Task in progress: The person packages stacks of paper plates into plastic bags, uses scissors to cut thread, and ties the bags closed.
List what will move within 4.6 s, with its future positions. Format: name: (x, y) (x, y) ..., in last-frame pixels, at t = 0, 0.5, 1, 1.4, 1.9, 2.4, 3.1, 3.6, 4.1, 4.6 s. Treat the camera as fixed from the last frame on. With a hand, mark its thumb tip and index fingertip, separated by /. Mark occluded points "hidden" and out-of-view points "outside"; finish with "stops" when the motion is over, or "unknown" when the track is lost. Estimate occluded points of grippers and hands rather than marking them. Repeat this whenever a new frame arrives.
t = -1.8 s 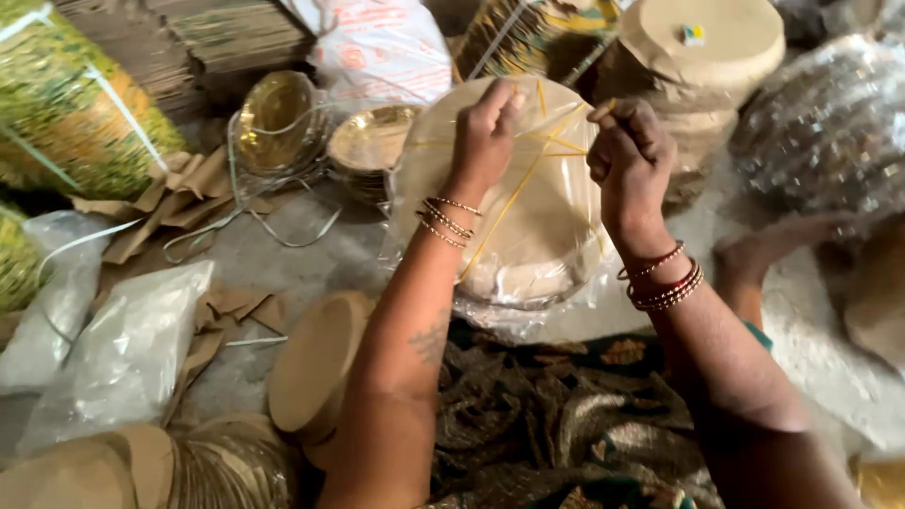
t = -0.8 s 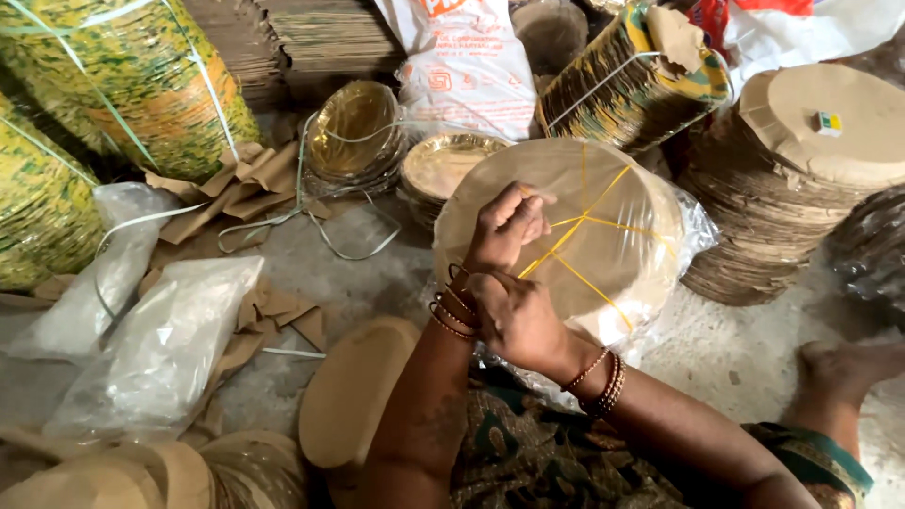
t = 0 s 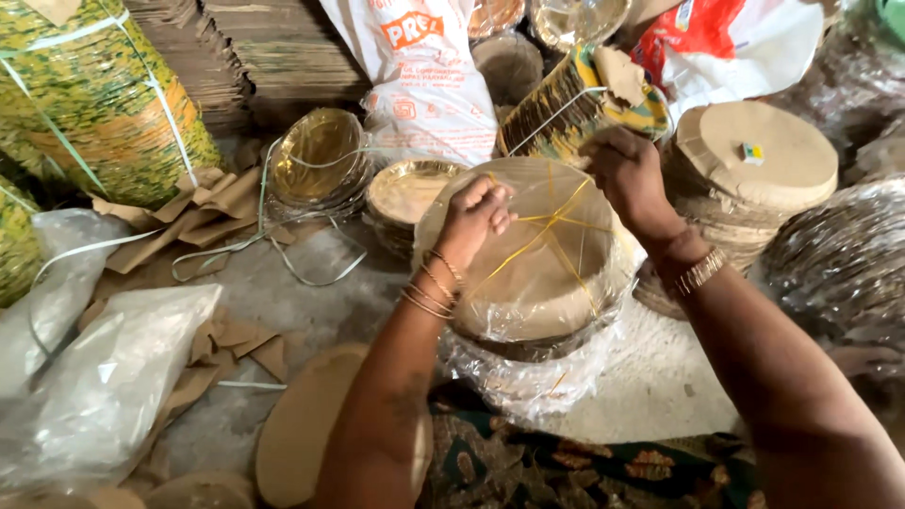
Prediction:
plastic-wrapped stack of brown paper plates: (530, 276) (526, 261) (631, 268) (537, 263) (533, 262) (558, 227) (568, 231) (559, 268) (556, 257) (569, 256)
yellow tying thread: (553, 219) (575, 195) (702, 225) (580, 216) (560, 217) (574, 191) (599, 195) (566, 201) (573, 226) (580, 218)
left hand: (502, 190)/(507, 198) (538, 175)/(543, 180) (698, 174)/(698, 171) (530, 169)/(535, 176) (517, 190)/(518, 200) (523, 166)/(529, 176) (574, 163)/(582, 173) (544, 130)/(552, 138) (558, 138)/(567, 144) (560, 158)/(567, 165)
right hand: (589, 149)/(582, 154) (630, 162)/(635, 151) (791, 186)/(787, 172) (652, 239)/(640, 223) (576, 284)/(565, 266) (550, 275)/(547, 246) (673, 200)/(667, 199) (569, 246)/(552, 245) (579, 276)/(572, 267) (569, 269)/(562, 262)

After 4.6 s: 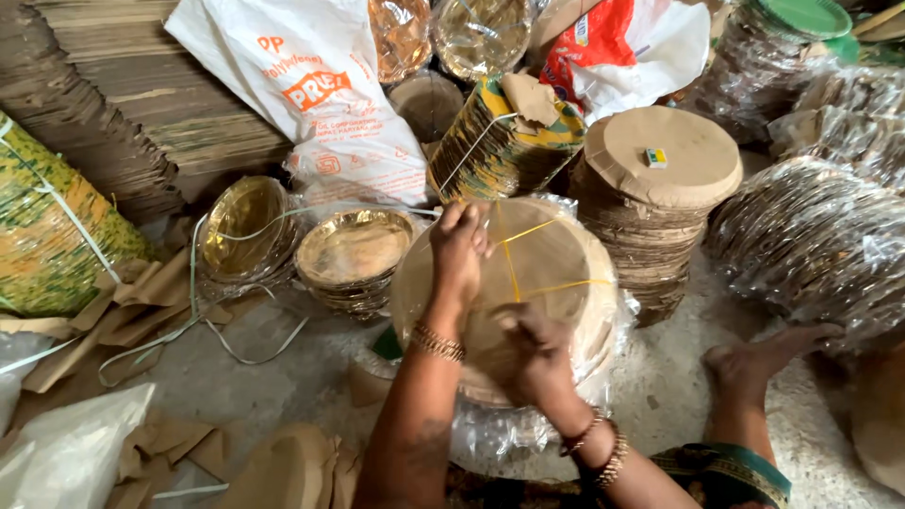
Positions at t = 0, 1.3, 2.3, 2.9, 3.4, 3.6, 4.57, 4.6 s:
plastic-wrapped stack of brown paper plates: (506, 311) (503, 308) (492, 333) (500, 333) (505, 331) (503, 333) (497, 336) (496, 336)
yellow tying thread: (511, 269) (503, 281) (509, 288) (513, 285) (511, 278) (507, 272) (495, 272) (494, 272)
left hand: (480, 209)/(489, 214) (485, 283)/(495, 281) (493, 290)/(504, 286) (502, 311)/(518, 309) (491, 301)/(501, 298) (532, 330)/(542, 314) (491, 312)/(492, 271) (493, 311)/(493, 271)
right hand: (507, 326)/(499, 320) (500, 382)/(496, 362) (526, 229)/(520, 231) (475, 172)/(467, 173) (494, 155)/(487, 148) (482, 161)/(473, 157) (406, 200)/(396, 199) (405, 202)/(395, 201)

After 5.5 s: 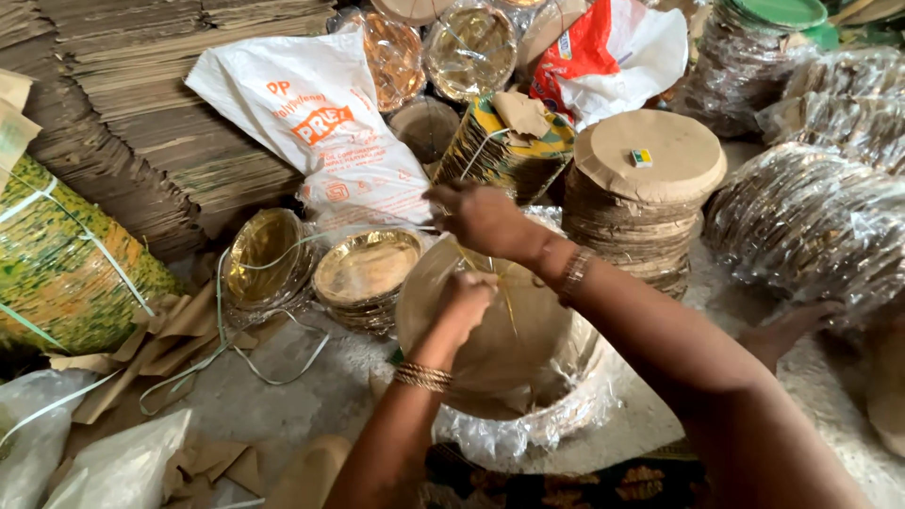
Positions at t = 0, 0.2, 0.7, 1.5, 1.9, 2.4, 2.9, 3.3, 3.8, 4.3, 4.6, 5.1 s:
plastic-wrapped stack of brown paper plates: (502, 335) (499, 329) (502, 336) (496, 334) (497, 331) (498, 327) (505, 323) (501, 326) (513, 319) (499, 321) stops
yellow tying thread: (501, 280) (494, 274) (501, 286) (499, 280) (499, 275) (496, 273) (497, 269) (488, 268) (494, 275) (492, 259) (496, 270) (495, 268)
left hand: (492, 284)/(496, 279) (487, 282)/(486, 281) (488, 285)/(492, 288) (493, 290)/(495, 283) (494, 290)/(493, 276) (481, 284)/(477, 269) (477, 252)/(480, 261) (477, 257)/(477, 274) (477, 262)/(483, 268) (486, 263)/(490, 267) (486, 267)/(488, 265) (482, 265)/(486, 273)
right hand: (440, 227)/(433, 204) (505, 244)/(503, 222) (513, 293)/(507, 289) (522, 272)/(523, 264) (572, 271)/(559, 274) (573, 266)/(560, 255) (514, 245)/(508, 238) (495, 285)/(492, 273) (511, 276)/(507, 270) (489, 239)/(487, 244) (494, 254)/(500, 263) (500, 292)/(504, 281)

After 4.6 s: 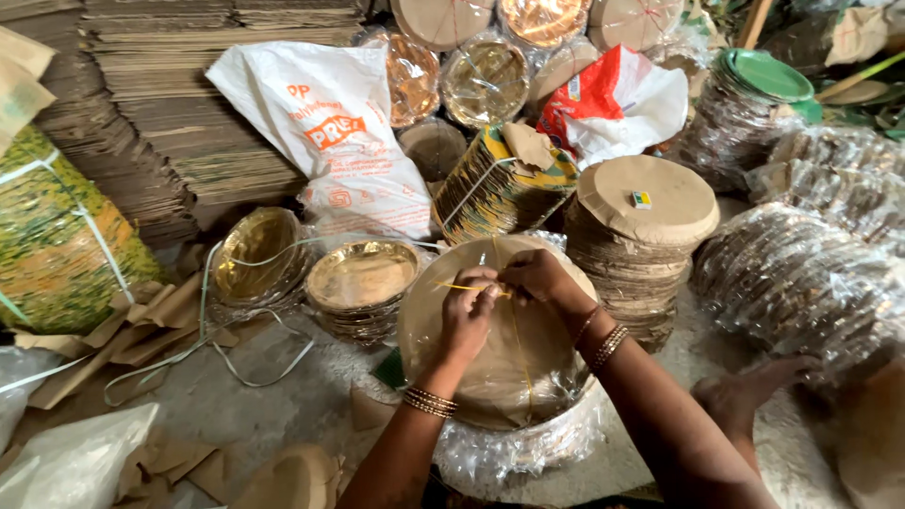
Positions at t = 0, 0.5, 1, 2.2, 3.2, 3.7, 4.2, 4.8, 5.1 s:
plastic-wrapped stack of brown paper plates: (502, 346) (503, 346) (504, 347) (512, 316) hidden hidden (511, 323) (502, 370) (496, 364)
yellow tying thread: (503, 290) (504, 289) (499, 282) (535, 268) hidden hidden hidden (512, 309) (508, 307)
left hand: (496, 287)/(498, 285) (490, 284)/(493, 292) (490, 283)/(496, 288) (528, 254)/(526, 252) unknown
right hand: (501, 273)/(506, 283) (509, 314)/(514, 303) (514, 302)/(506, 298) (550, 335)/(548, 334) unknown

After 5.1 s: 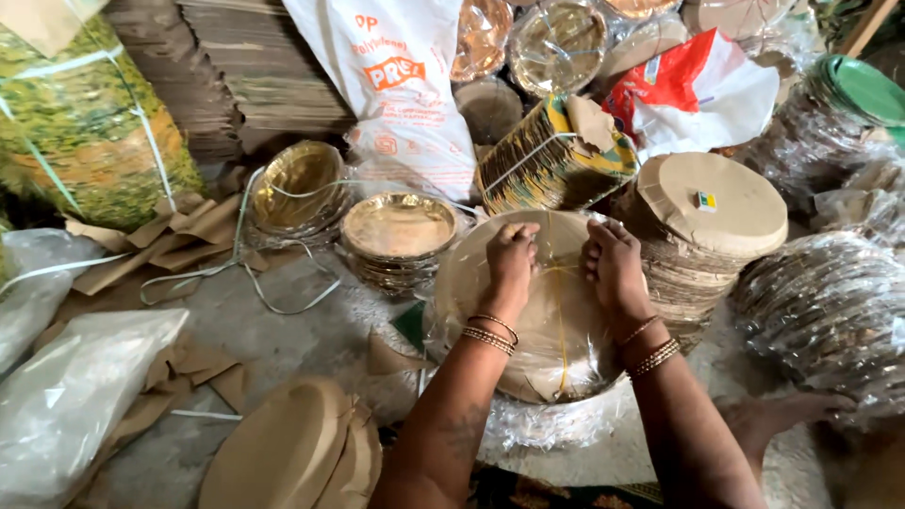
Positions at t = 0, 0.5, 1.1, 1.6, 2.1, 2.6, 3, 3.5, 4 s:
plastic-wrapped stack of brown paper plates: (534, 318) (535, 320) (539, 325) (531, 330) (534, 333) (529, 334) stops
yellow tying thread: (556, 267) (554, 266) (556, 272) (554, 270) (551, 272) (547, 274) stops
left hand: (528, 230)/(536, 227) (518, 236)/(526, 231) (532, 262)/(542, 260) (552, 284)/(554, 256) (547, 286)/(550, 280) (544, 292)/(550, 273) (531, 297)/(534, 291) (526, 285)/(525, 286) (499, 293)/(498, 286)
right hand: (591, 222)/(597, 237) (602, 225)/(603, 237) (564, 310)/(558, 310) (563, 268)/(560, 273) (561, 267)/(555, 264) (551, 269)/(551, 271) (558, 263)/(556, 270) (539, 307)/(535, 296) (588, 267)/(592, 275)

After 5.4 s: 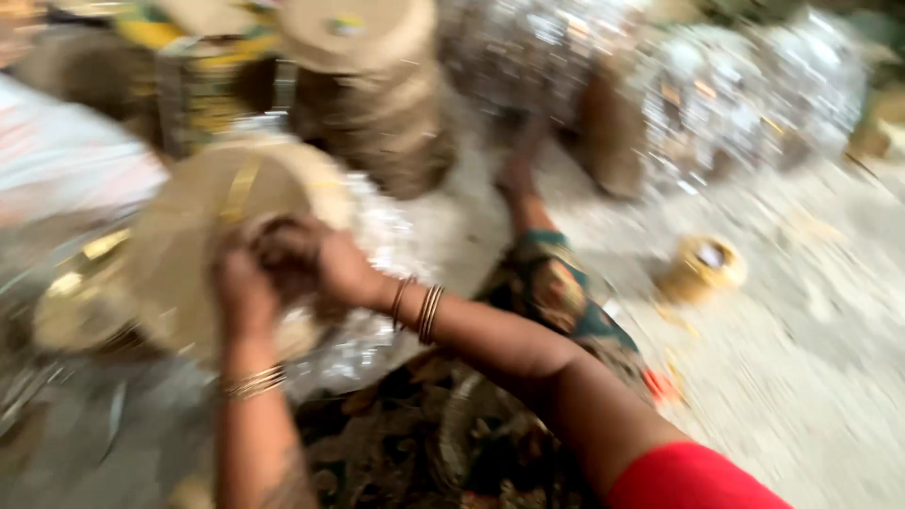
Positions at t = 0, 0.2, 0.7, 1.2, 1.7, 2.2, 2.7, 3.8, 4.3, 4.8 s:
plastic-wrapped stack of brown paper plates: (254, 262) (268, 263) (278, 265) (293, 244) (274, 251) (277, 262) (268, 261) (281, 251) (272, 243) (267, 245)
yellow tying thread: (238, 209) (238, 227) (216, 244) (245, 216) (235, 210) (243, 214) (241, 214) (245, 207) (232, 191) (229, 198)
orange-handled scissors: (655, 383) (655, 383) (655, 383) (655, 379) (571, 304) (282, 280) (255, 269) (628, 303) hidden hidden
left hand: (272, 241)/(268, 228) (240, 249)/(246, 234) (193, 270)/(205, 267) (220, 234)/(216, 226) (179, 248)/(172, 239) (204, 243)/(190, 235) (204, 242)/(197, 235) (167, 317)/(115, 317) (181, 272)/(134, 272) (192, 332)/(150, 318)
right hand: (296, 273)/(278, 248) (457, 354)/(448, 329) (687, 414)/(688, 416) (653, 389)/(663, 398) (584, 304)/(563, 307) (315, 259)/(333, 307) (284, 265)/(284, 282) (625, 298)/(644, 301) (494, 229)/(497, 220) (345, 164)/(326, 169)

